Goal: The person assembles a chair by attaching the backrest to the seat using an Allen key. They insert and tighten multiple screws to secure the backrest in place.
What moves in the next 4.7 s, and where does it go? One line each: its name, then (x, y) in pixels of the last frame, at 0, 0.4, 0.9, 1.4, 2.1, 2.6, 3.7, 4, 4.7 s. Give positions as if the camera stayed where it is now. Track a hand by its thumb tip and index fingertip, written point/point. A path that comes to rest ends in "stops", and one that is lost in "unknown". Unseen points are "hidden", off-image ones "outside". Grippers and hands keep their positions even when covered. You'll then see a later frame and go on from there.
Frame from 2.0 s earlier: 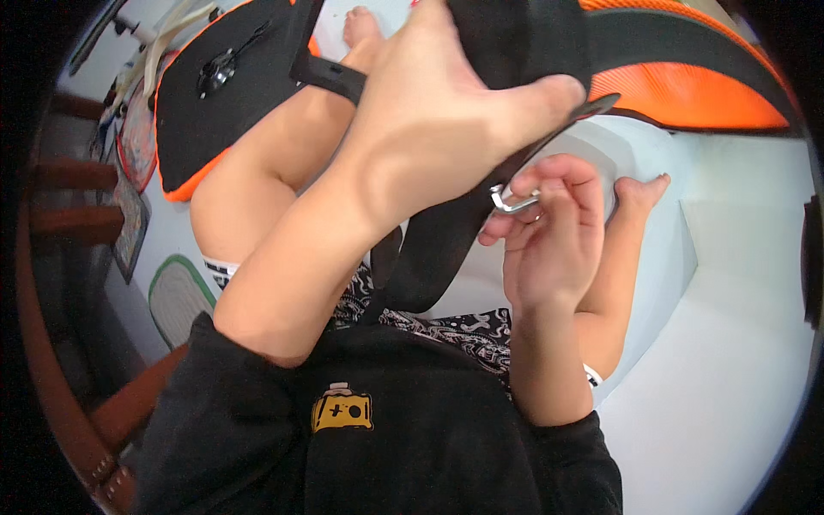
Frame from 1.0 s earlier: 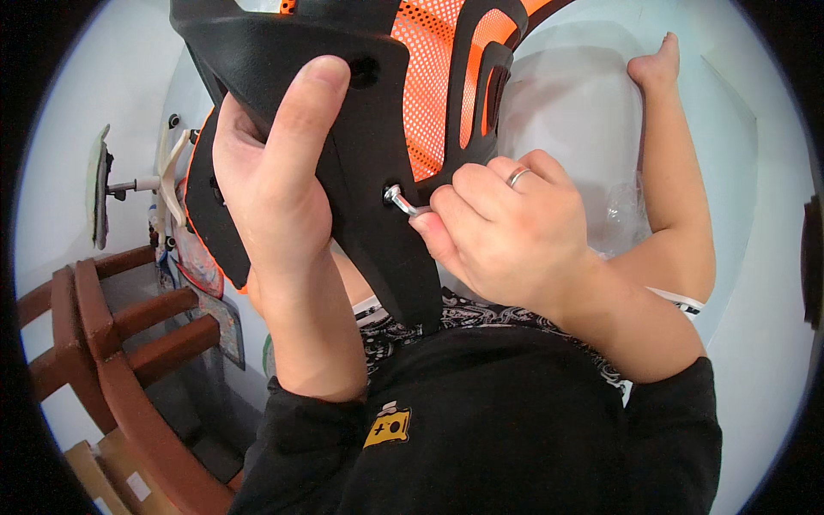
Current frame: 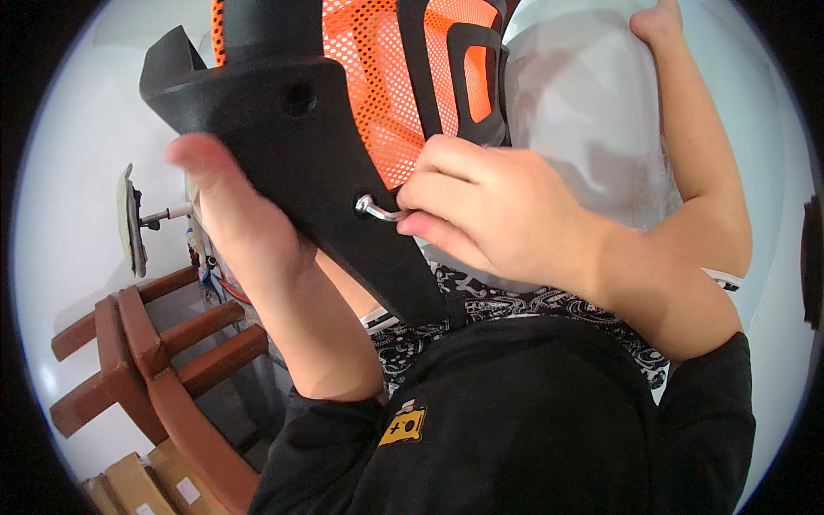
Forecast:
orange mesh chair backrest: (393, 51) (382, 69) (382, 94) (353, 99) (375, 59) (393, 77) (403, 80) (410, 59) outside
black plastic armrest: (303, 154) (285, 169) (289, 163) (295, 165) (301, 162) (306, 165) (303, 159) (314, 149) (311, 152)
silver Allen key: (390, 216) (403, 199) (401, 224) (384, 220) (390, 210) (405, 213) (433, 161) (393, 220) (407, 215)
silver screw: (363, 203) (344, 212) (356, 209) (361, 208) (364, 205) (369, 214) (374, 209) (386, 203) (394, 206)
left hand: (171, 150)/(244, 79) (142, 183)/(201, 89) (141, 188)/(200, 88) (147, 177)/(205, 86) (157, 192)/(205, 93) (160, 196)/(201, 93) (158, 189)/(210, 88) (155, 171)/(208, 90) (219, 134)/(286, 73)
right hand: (414, 235)/(433, 214) (429, 211)/(432, 188) (433, 210)/(415, 190) (445, 203)/(415, 174) (434, 183)/(402, 144) (417, 223)/(423, 163) (467, 162)/(441, 152) (464, 214)/(421, 198) (464, 210)/(430, 200)

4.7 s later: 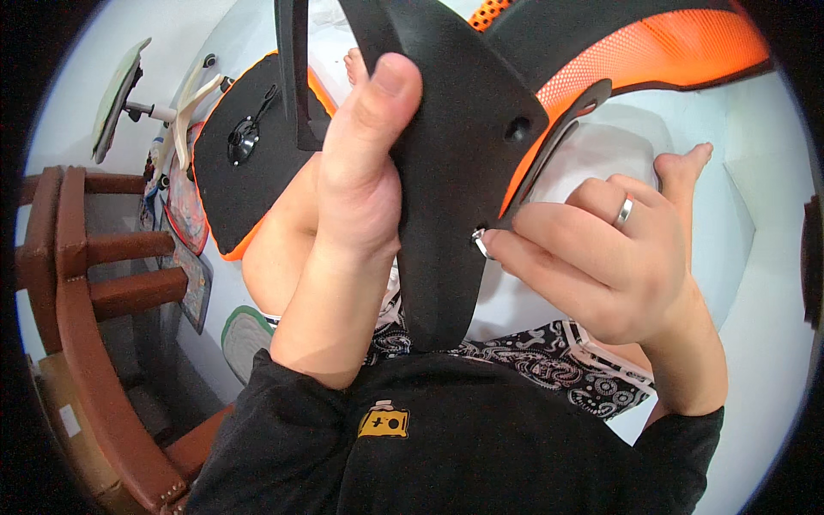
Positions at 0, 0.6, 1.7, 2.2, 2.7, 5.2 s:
orange mesh chair backrest: (618, 45) (623, 25) (541, 76) (563, 30) (565, 27) (579, 70)
black plastic armrest: (451, 148) (455, 140) (392, 152) (325, 124) (315, 102) (431, 139)
silver Allen key: (487, 250) (499, 243) (474, 272) (737, 294) hidden hidden
silver screw: (478, 236) (483, 228) (414, 217) (346, 178) (332, 163) (468, 228)
left hand: (383, 61)/(460, 56) (387, 47)/(451, 36) (253, 80)/(371, 43) (262, 66)/(320, 55) (266, 75)/(258, 63) (333, 48)/(432, 46)
right hand: (539, 268)/(517, 248) (531, 219)/(510, 219) (506, 259)/(505, 254) (729, 285)/(736, 280) (631, 317)/(636, 311) unknown

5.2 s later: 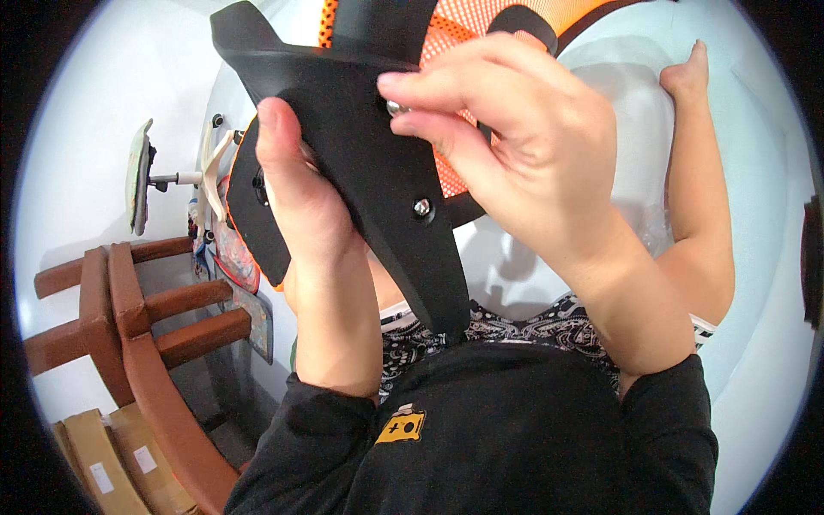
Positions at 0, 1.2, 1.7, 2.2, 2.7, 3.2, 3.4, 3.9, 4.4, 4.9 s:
orange mesh chair backrest: (470, 19) outside outside outside outside (468, 21) (460, 21) (459, 24) stops
black plastic armrest: (360, 142) (344, 114) (346, 119) (334, 115) (325, 116) (314, 104) (312, 105) (313, 107) (370, 148) (314, 111)
silver Allen key: hidden hidden (474, 87) (469, 115) (464, 144) (461, 165) (460, 173) stops
silver screw: hidden (400, 102) (394, 101) (396, 100) (392, 102) (381, 96) stops
left hand: (245, 113)/(340, 64) (373, 123)/(270, 78) (386, 119)/(275, 74) (378, 107)/(281, 69) (370, 108)/(286, 72) (365, 86)/(294, 74) (353, 77)/(299, 77) (351, 88)/(297, 71) stops

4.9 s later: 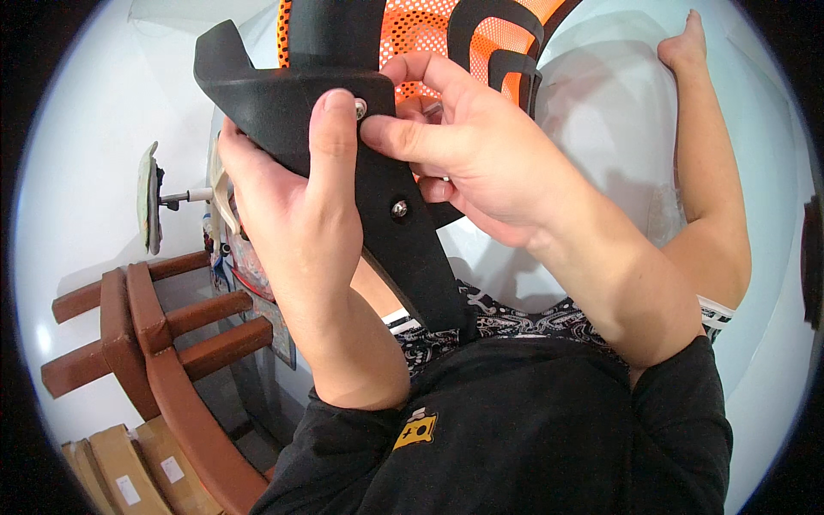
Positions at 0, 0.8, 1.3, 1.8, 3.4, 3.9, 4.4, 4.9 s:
orange mesh chair backrest: (425, 26) (448, 23) outside outside outside outside outside outside
black plastic armrest: (296, 129) (354, 148) (352, 149) (356, 145) (362, 140) (366, 142) (349, 137) (345, 145)
silver Allen key: (445, 178) (473, 129) (423, 126) (412, 117) (379, 105) (463, 119) (403, 159) (439, 87)
silver screw: (399, 207) (424, 212) (408, 214) (401, 214) (407, 217) (409, 215) (404, 217) (398, 219)
silver screw: (359, 108) (388, 104) (391, 103) (390, 104) (358, 113) (431, 97) (396, 102) (397, 106)
left hand: (330, 102)/(275, 92) (210, 141)/(268, 87) (257, 145)/(333, 78) (275, 134)/(317, 72) (263, 151)/(327, 78) (269, 140)/(317, 79) (254, 160)/(321, 73) (257, 159)/(307, 77)
right hand: (363, 114)/(374, 94) (459, 148)/(424, 91) (468, 124)/(430, 116) (457, 91)/(413, 105) (367, 74)/(344, 39) (474, 137)/(473, 118) (391, 220)/(401, 150) (439, 45)/(438, 26)

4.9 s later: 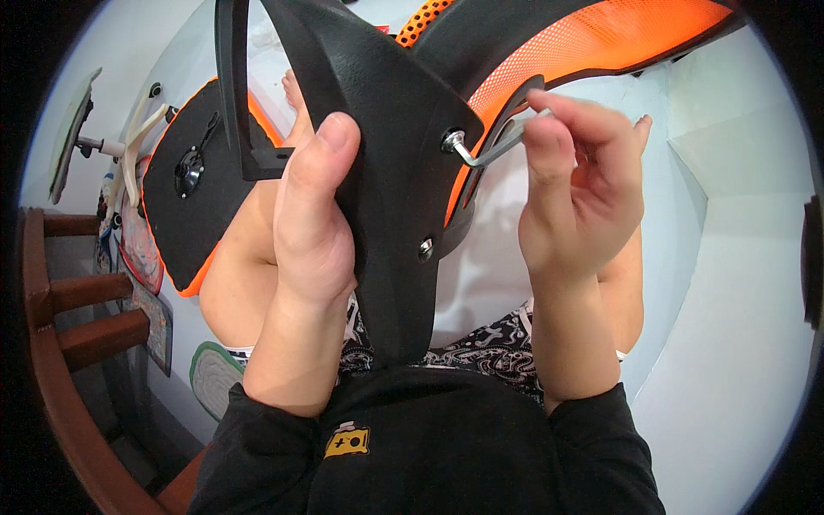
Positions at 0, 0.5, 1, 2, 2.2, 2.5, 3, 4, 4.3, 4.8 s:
orange mesh chair backrest: (566, 32) (574, 33) (570, 38) (573, 31) (564, 33) (569, 33) (572, 31) (518, 82) (510, 83) (496, 74)
black plastic armrest: (393, 154) (400, 154) (405, 159) (397, 150) (398, 148) (407, 146) (409, 153) (393, 173) (387, 176) (395, 177)
silver Allen key: (502, 145) (505, 147) (478, 179) (475, 184) (463, 180) (438, 196) (502, 157) (490, 156) (484, 155) (472, 159)
silver screw: (455, 142) (460, 140) (462, 141) (455, 140) (453, 140) (462, 142) (463, 149) (424, 141) (421, 138) (447, 141)
left hand: (290, 123)/(375, 65) (321, 117)/(370, 61) (342, 121)/(364, 69) (295, 121)/(375, 71) (296, 125)/(382, 76) (309, 132)/(421, 77) (324, 121)/(390, 83) (402, 119)/(291, 41) (397, 116)/(288, 42) (408, 118)/(287, 38)
right hand: (523, 114)/(531, 101) (504, 149)/(527, 132) (461, 226)/(463, 208) (444, 218)/(444, 212) (415, 235)/(420, 205) (405, 229)/(431, 168) (536, 113)/(527, 78) (502, 182)/(515, 154) (493, 174)/(506, 150) (512, 168)/(500, 145)

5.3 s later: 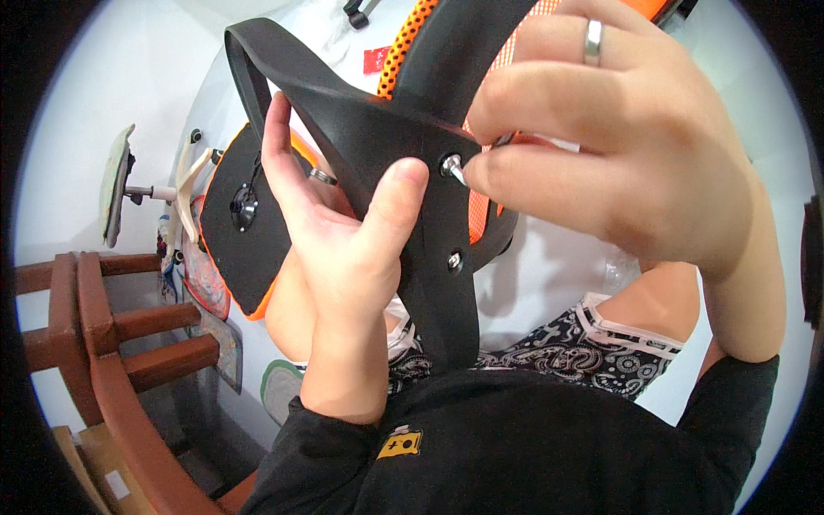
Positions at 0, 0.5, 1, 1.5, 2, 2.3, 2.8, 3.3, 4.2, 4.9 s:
orange mesh chair backrest: (496, 39) (549, 19) (550, 21) (543, 29) (531, 2) outside outside outside outside (552, 6)
black plastic armrest: (380, 161) (387, 148) (391, 144) (398, 148) (391, 153) (384, 152) (390, 156) (388, 153) (384, 148) (398, 146)
silver Allen key: (463, 178) (481, 188) (476, 195) (488, 195) (488, 174) (478, 177) (485, 174) (484, 175) (490, 183) (492, 181)
silver screw: (452, 165) (460, 169) (460, 166) (463, 164) (464, 167) (465, 164) (469, 166) stops
left hand: (417, 156)/(285, 101) (402, 154)/(288, 106) (397, 152)/(288, 103) (406, 160)/(294, 104) (411, 162)/(292, 102) (409, 162)/(296, 97) (428, 169)/(306, 106) (421, 162)/(300, 106) (410, 162)/(298, 106) (409, 159)/(298, 101)
right hand: (529, 165)/(514, 146) (472, 206)/(503, 195) (461, 227)/(488, 213) (527, 193)/(518, 180) (523, 179)/(519, 156) (529, 198)/(526, 170) (550, 179)/(517, 158) (543, 167)/(510, 154) (481, 192)/(504, 187) (479, 199)/(496, 190)

